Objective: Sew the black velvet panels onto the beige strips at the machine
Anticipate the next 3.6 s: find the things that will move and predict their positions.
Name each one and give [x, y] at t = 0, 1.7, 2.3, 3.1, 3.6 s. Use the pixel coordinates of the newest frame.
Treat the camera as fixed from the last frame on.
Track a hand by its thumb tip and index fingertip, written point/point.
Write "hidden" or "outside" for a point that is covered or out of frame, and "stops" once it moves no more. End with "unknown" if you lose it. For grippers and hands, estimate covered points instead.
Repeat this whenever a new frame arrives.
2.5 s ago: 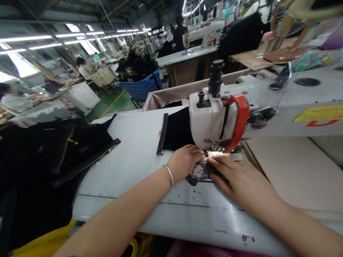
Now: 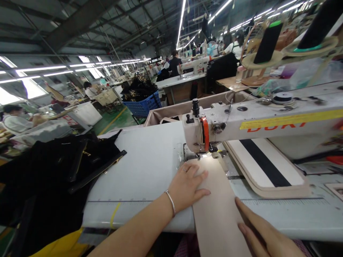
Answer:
black velvet zipper panel: [56, 161] [114, 161] [163, 200] [189, 210] [187, 210]
beige strip: [217, 211] [208, 199] [213, 210] [224, 212] [223, 211]
left hand: [212, 196]/[209, 174] [89, 186]/[86, 169] [173, 157]/[169, 157] [193, 163]/[193, 162] [199, 171]/[202, 167]
right hand: [243, 227]/[236, 199] [206, 183]/[202, 171] [207, 177]/[200, 166] [205, 177]/[201, 164] [206, 179]/[201, 167]

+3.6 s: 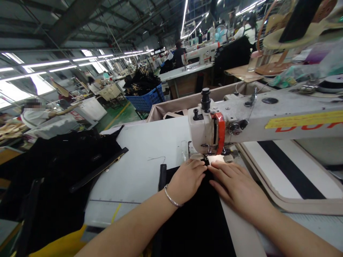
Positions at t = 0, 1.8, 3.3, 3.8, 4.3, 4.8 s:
black velvet zipper panel: [193, 218] [186, 179] [182, 137] [182, 139] [178, 135] hidden
beige strip: [236, 225] [225, 186] [216, 158] [215, 159] [195, 142] hidden
beige strip: [287, 168] [287, 168] [287, 168] [287, 168] [280, 160] [276, 161]
left hand: [206, 174]/[210, 169] [213, 211]/[219, 196] [200, 163]/[207, 162] [199, 163]/[207, 164] [197, 153]/[201, 152] [191, 159]/[193, 148]

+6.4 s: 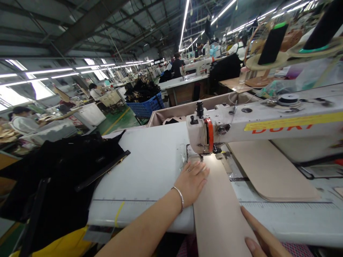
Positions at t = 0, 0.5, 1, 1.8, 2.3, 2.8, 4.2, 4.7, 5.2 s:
black velvet zipper panel: [95, 157] [94, 156] [124, 159] [155, 208] [194, 210] [191, 206] [189, 203] [190, 204] [185, 176]
beige strip: [220, 211] [215, 203] [211, 197] [219, 214] [230, 216] [229, 214] [225, 206] [224, 202] [218, 181]
left hand: [205, 182]/[211, 171] [111, 170]/[116, 161] [105, 171]/[98, 149] [162, 149]/[167, 150] [198, 164]/[198, 164] [200, 172]/[204, 168] outside [207, 199]/[212, 182] [212, 225]/[215, 210]

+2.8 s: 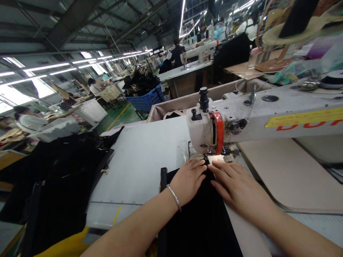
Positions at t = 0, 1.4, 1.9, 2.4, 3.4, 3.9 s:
black velvet zipper panel: [196, 218] [195, 220] [194, 221] [187, 181] [181, 149] [179, 137]
beige strip: [241, 227] [235, 216] [235, 211] [228, 188] [218, 161] [216, 157]
left hand: [205, 174]/[210, 169] outside [214, 206]/[219, 186] [221, 241]/[224, 221] [203, 178]/[210, 176] [201, 161]/[206, 162]

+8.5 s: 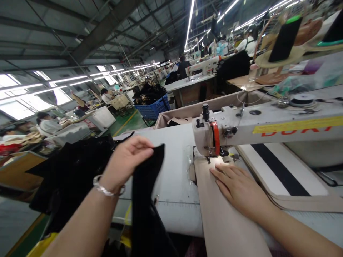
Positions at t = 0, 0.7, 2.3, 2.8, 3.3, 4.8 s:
black velvet zipper panel: [147, 203] [205, 212] [195, 205] [198, 209] [193, 179] [186, 145]
beige strip: [228, 214] [244, 220] [235, 206] [235, 204] [229, 186] [219, 163]
left hand: [155, 150]/[152, 148] [206, 166]/[206, 164] outside/[221, 249] [214, 200]/[221, 184] [217, 221]/[222, 207] [207, 170]/[211, 170]
right hand: [220, 182]/[212, 171] [217, 185]/[212, 167] outside/[234, 255] unknown

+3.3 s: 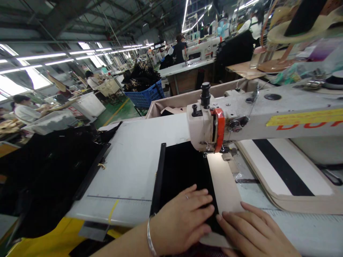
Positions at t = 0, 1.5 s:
black velvet zipper panel: [185, 177] [179, 138]
beige strip: [225, 186] [215, 158]
left hand: [210, 226]/[216, 209] [201, 166]/[206, 166]
right hand: [227, 246]/[220, 223] [216, 178]/[209, 166]

